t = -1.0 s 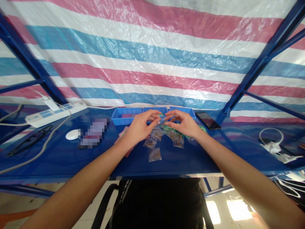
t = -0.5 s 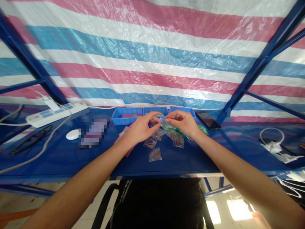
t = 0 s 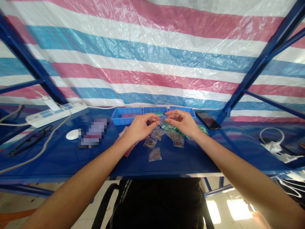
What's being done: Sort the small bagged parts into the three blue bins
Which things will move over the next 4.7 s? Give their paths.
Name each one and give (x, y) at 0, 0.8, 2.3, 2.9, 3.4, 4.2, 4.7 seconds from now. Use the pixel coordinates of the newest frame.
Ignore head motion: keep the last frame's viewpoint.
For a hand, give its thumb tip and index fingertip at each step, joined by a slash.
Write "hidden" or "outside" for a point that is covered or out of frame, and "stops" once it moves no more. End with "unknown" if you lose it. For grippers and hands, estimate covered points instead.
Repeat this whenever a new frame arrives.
left hand: (160, 123)/(161, 121) (160, 128)/(162, 118) (164, 126)/(164, 113) (161, 121)/(162, 120) (162, 122)/(163, 120) (160, 117)/(160, 114) (160, 120)/(160, 111)
right hand: (166, 121)/(165, 116) (164, 128)/(162, 120) (166, 120)/(167, 113) (166, 120)/(166, 123) (167, 117)/(169, 123) (166, 123)/(163, 120) (165, 121)/(164, 114)

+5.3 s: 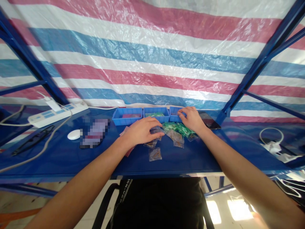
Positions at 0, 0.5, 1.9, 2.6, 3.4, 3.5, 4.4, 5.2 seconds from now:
small clear bag of brown parts: (158, 131) (158, 132) (161, 124) (161, 122) (161, 122) (161, 122) hidden hidden
left hand: (163, 134)/(163, 128) (160, 132)/(164, 130) (161, 128)/(164, 118) (161, 124)/(161, 116) (162, 123)/(161, 114) (162, 123)/(162, 113) (158, 125)/(160, 123) (162, 125)/(163, 116)
right hand: (180, 113)/(178, 113) (176, 112)/(176, 113) (163, 126)/(163, 123) (163, 127)/(163, 119) (163, 124)/(163, 120) (163, 125)/(163, 120) (172, 122)/(170, 121) (171, 118)/(170, 121)

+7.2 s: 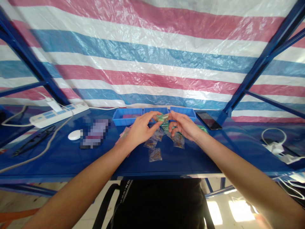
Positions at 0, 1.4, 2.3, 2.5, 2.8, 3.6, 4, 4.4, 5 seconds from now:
small clear bag of parts: hidden hidden hidden hidden hidden hidden (166, 133) (161, 122) (162, 119)
left hand: (162, 123)/(162, 115) (165, 128)/(168, 116) (160, 121)/(158, 110) (160, 121)/(159, 116) (158, 119)/(161, 113) (157, 118)/(158, 114) (158, 120)/(159, 118) (159, 119)/(161, 114) (161, 124)/(162, 115)
right hand: (170, 114)/(166, 118) (167, 118)/(171, 123) (165, 121)/(169, 119) (166, 121)/(169, 120) (168, 117)/(167, 116) (163, 131)/(162, 128) (163, 136)/(161, 136) (166, 124)/(166, 119) (166, 122)/(168, 116)

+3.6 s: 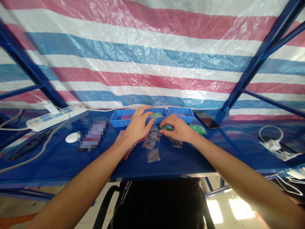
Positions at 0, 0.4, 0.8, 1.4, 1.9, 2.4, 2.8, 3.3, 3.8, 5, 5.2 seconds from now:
small clear bag of parts: hidden (164, 133) (159, 123) (159, 120) (159, 122) (158, 123) (158, 123) (160, 124) (163, 127) (159, 119) (160, 119)
left hand: (155, 119)/(155, 115) (155, 121)/(157, 119) (156, 120)/(158, 115) (158, 125)/(160, 116) (160, 124)/(160, 116) (157, 125)/(158, 114) (158, 127)/(158, 114) (160, 127)/(161, 116) (162, 132)/(166, 120) (159, 122)/(158, 115) (160, 123)/(159, 113)
right hand: (161, 132)/(160, 128) (162, 136)/(159, 136) (163, 125)/(163, 120) (163, 123)/(165, 116) (161, 128)/(161, 121) (160, 129)/(161, 122) (160, 129)/(161, 123) (162, 129)/(163, 125) (163, 133)/(167, 128) (163, 123)/(161, 122) (163, 122)/(164, 124)

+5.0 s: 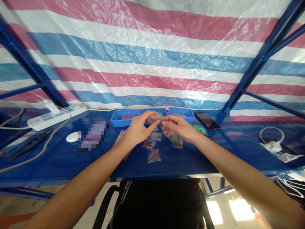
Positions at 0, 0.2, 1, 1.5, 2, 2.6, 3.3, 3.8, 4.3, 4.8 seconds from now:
small clear bag of dark parts: hidden hidden hidden hidden hidden hidden hidden (158, 133) (159, 129) (161, 120)
left hand: (159, 122)/(159, 115) (160, 123)/(160, 113) (161, 126)/(164, 121) (159, 123)/(161, 117) (157, 120)/(154, 115) (153, 124)/(154, 117) (153, 122)/(154, 118) (154, 123)/(154, 119) (159, 125)/(163, 122) (160, 124)/(161, 114)
right hand: (163, 124)/(161, 122) (164, 122)/(165, 124) (165, 122)/(166, 125) (166, 117)/(165, 122) (164, 121)/(162, 121) (162, 124)/(162, 125) (162, 127)/(161, 127) (160, 139)/(156, 135) (162, 131)/(161, 129) (163, 127)/(163, 118)

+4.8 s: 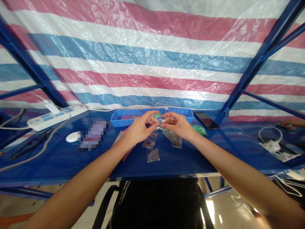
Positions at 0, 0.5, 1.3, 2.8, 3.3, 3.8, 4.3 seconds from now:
left hand: (160, 124)/(161, 114) (160, 125)/(160, 115) (158, 128)/(159, 125) (157, 126)/(161, 120) stops

